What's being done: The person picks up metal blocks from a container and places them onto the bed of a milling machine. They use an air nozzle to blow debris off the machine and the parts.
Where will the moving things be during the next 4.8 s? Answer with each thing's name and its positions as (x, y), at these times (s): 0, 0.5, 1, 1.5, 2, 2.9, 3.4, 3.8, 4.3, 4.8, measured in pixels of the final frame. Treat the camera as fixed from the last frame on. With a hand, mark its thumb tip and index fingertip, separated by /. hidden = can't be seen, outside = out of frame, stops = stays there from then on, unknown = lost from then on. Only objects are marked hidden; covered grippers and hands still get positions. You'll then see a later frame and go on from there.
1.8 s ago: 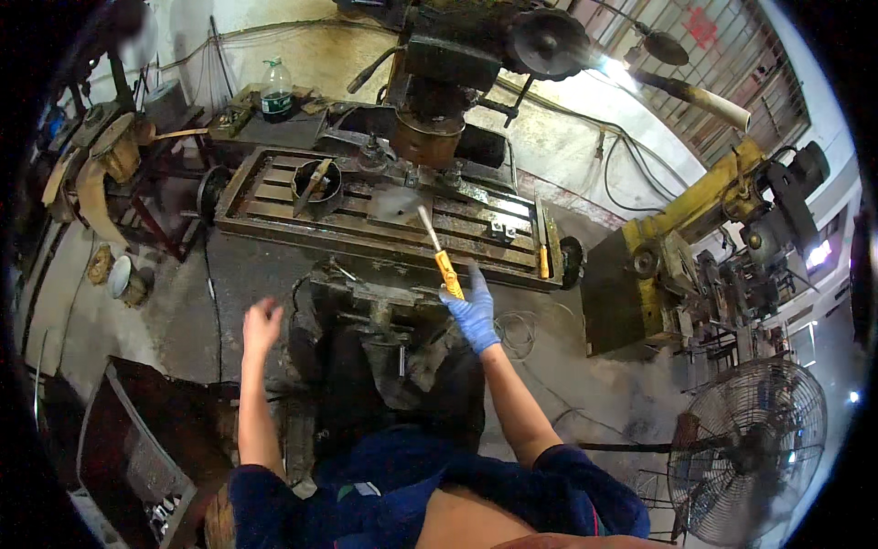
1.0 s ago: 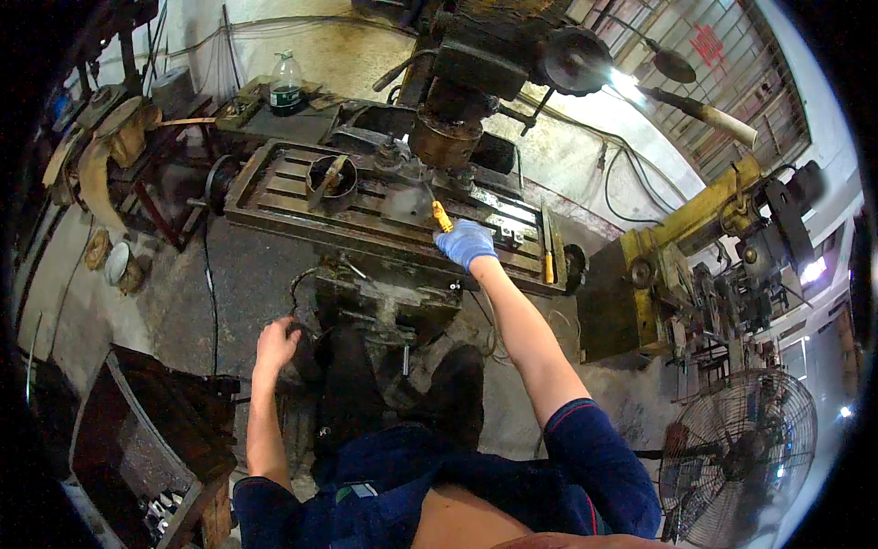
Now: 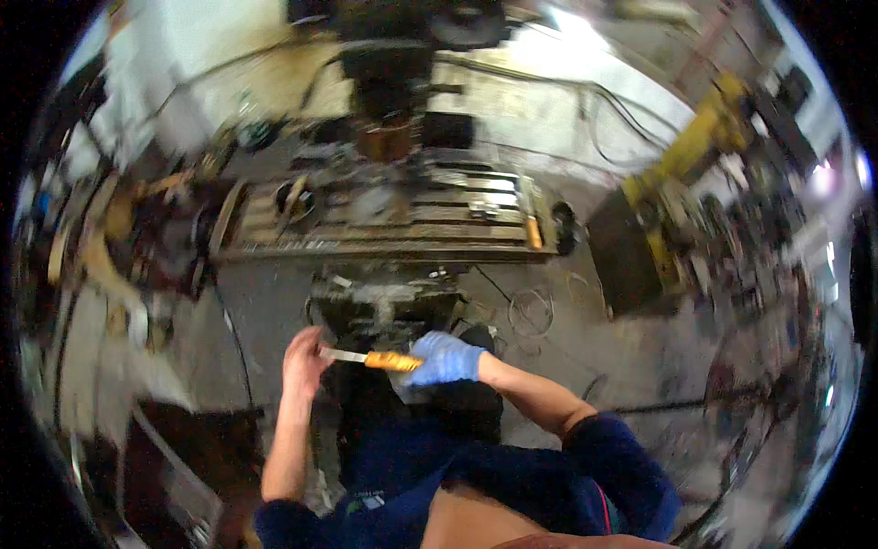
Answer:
yellow air blow gun: (381, 360) (399, 366) (373, 394) (363, 397) (367, 380) (373, 372) (377, 370) (362, 344) (443, 295) (442, 256)
small metal block: hidden hidden hidden hidden hidden hidden (158, 510) (169, 275) (367, 247) (372, 195)
left hand: (315, 335)/(320, 331) (315, 316)/(319, 319) (289, 332)/(294, 342) (282, 375)/(286, 368) (164, 502)/(151, 489) (191, 539)/(184, 528) (157, 510)/(148, 506) (160, 277)/(160, 275) (365, 238)/(360, 237) (373, 205)/(366, 198)
right hand: (404, 387)/(421, 374) (392, 387)/(406, 370) (376, 406)/(385, 387) (391, 413)/(406, 398) (402, 391)/(404, 377) (404, 384)/(407, 372) (405, 385)/(408, 369) (390, 362)/(395, 349) (456, 317)/(466, 314) (435, 271)/(443, 266)

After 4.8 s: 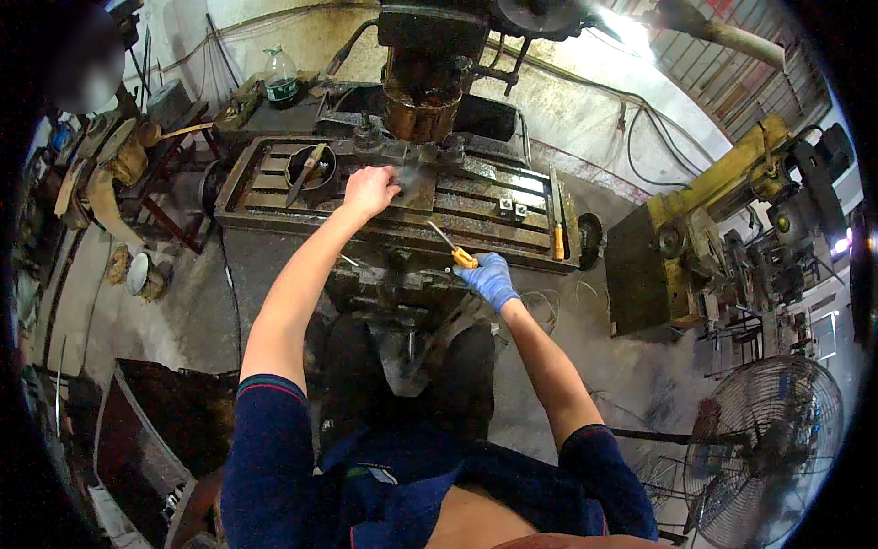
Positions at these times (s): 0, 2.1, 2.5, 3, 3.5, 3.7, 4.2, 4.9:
wooden-handled oil brush: (307, 170) (307, 170) (307, 170) (304, 170) (386, 155) (393, 158) (396, 168) (399, 173)
long machine feed lever: (713, 32) (643, 119) (646, 127) (645, 120) (645, 125) (639, 128) (622, 131) (626, 144)
small metal block: (397, 178) (410, 156) stops
left hand: (396, 188)/(390, 180) (412, 164)/(394, 157) (362, 176)/(353, 162) (294, 189)/(291, 174) (376, 157)/(374, 154) (381, 162)/(379, 158) (377, 176)/(377, 172) (381, 182)/(380, 176)
right hand: (451, 268)/(460, 264) (702, 200)/(683, 181) (705, 194)/(682, 175) (711, 195)/(682, 176) (708, 198)/(679, 182) (699, 204)/(670, 196) (676, 216)/(648, 211) (673, 214)/(648, 210)

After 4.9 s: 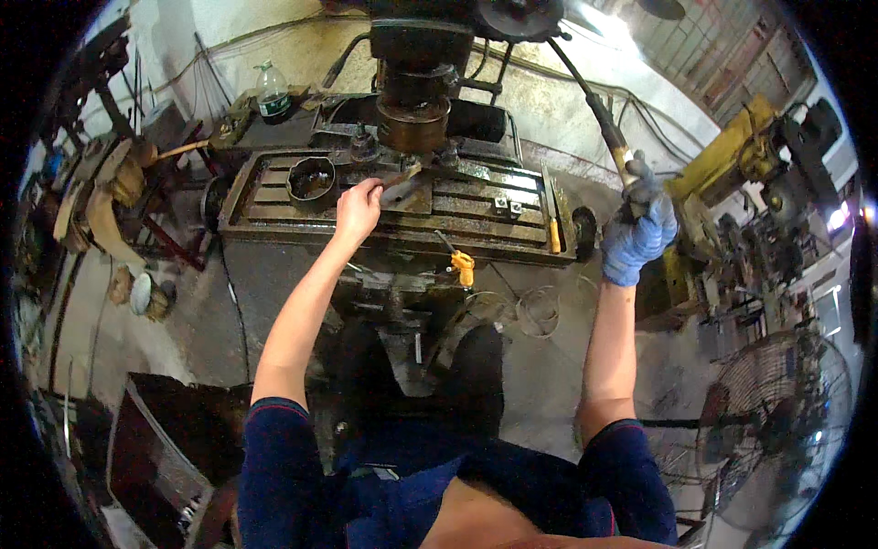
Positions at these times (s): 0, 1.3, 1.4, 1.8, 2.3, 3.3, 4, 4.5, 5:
yellow air blow gun: (461, 261) (461, 261) (461, 261) (461, 261) (482, 248) (429, 261) (358, 376) (354, 361) (369, 352)
wooden-handled oil brush: (398, 178) (386, 164) (372, 165) (306, 168) (305, 179) stops
long machine feed lever: (612, 136) hidden hidden (685, 30) stops
left hand: (381, 188)/(380, 182) (370, 179)/(371, 173) (356, 185)/(355, 179) (300, 190)/(295, 178) (287, 202)/(278, 190) (282, 244)/(278, 231) (143, 358)/(144, 343) (166, 517)/(156, 507) (181, 520)/(168, 511)

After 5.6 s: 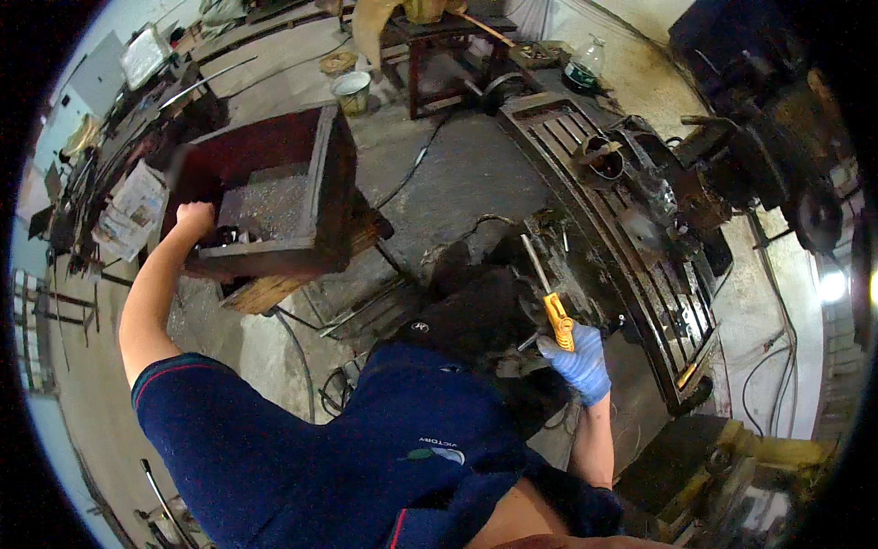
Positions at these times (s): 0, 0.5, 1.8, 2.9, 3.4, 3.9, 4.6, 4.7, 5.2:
yellow air blow gun: (556, 312) (555, 315) (609, 334) (653, 309) (626, 316) stops
small metal block: hidden hidden (601, 231) (640, 232) (641, 233) (643, 225) (658, 221) stops
left hand: (207, 225)/(207, 220) (205, 225)/(206, 216) (596, 213)/(606, 224) (629, 236)/(646, 234) (630, 222)/(648, 231) (636, 230)/(640, 222) (652, 224)/(652, 213) stops
right hand: (540, 344)/(549, 334) (539, 346)/(547, 333) (589, 355)/(593, 369) (633, 315)/(635, 312) (613, 315)/(619, 320) (617, 368)/(617, 367) (730, 407)/(738, 401) (803, 395)/(811, 394) unknown

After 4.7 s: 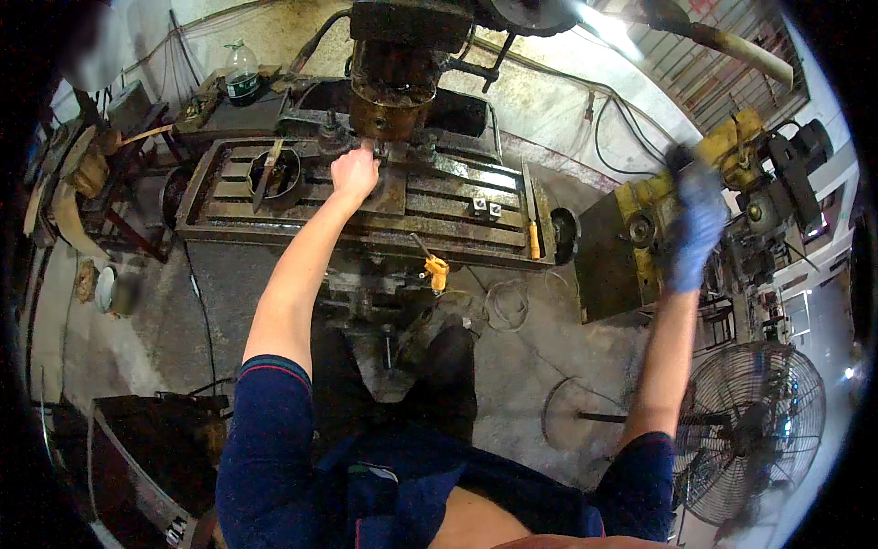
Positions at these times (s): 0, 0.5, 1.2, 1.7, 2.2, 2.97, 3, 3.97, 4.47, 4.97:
long machine feed lever: (713, 38) (667, 111) (634, 135) (625, 151) (614, 153) (656, 168) (660, 168) (715, 129) (702, 109) (702, 109)
small metal block: hidden hidden hidden hidden hidden hidden hidden (126, 493) (213, 346) (254, 294)
left hand: (377, 163)/(366, 154) (374, 162)/(361, 159) (363, 173)/(353, 160) (212, 283)/(210, 257) (88, 429)/(79, 416) (169, 499)/(163, 497) (169, 500)/(162, 498) (115, 481)/(116, 476) (180, 343)/(199, 329) (244, 298)/(246, 284)
right hand: (676, 172)/(684, 159) (753, 189)/(725, 160) (694, 216)/(667, 209) (668, 226)/(638, 205) (647, 230)/(620, 222) (679, 212)/(660, 184) (681, 211)/(662, 184) (740, 160)/(730, 130) (513, 269)/(505, 261) (426, 279)/(430, 273)

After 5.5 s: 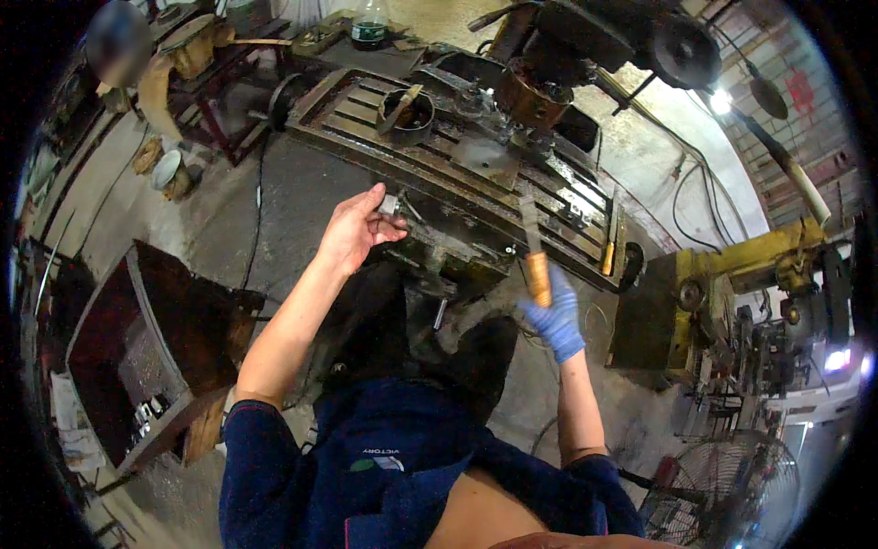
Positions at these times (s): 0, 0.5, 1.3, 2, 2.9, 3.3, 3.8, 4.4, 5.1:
yellow air blow gun: (538, 270) (529, 218) (577, 226) (523, 246) stops
long machine feed lever: (781, 155) (781, 155) (781, 155) (781, 155) (774, 158) (739, 180) (748, 182) stops
small metal block: (388, 205) (406, 211) (465, 167) (502, 142) (505, 133) stops
left hand: (379, 190)/(388, 200) (395, 200)/(400, 201) (478, 155)/(498, 151) (489, 147)/(491, 140) (498, 140)/(487, 129) (497, 141)/(485, 133) (425, 117)/(418, 101) (380, 127)/(387, 109) (370, 108)/(375, 103)
right hand: (518, 293)/(534, 268) (522, 247)/(539, 254) (563, 248)/(562, 240) (542, 277)/(549, 271) (832, 239)/(828, 201) (773, 273)/(758, 239) (772, 247)/(761, 225) (765, 256)/(752, 231) (767, 255)/(756, 229)

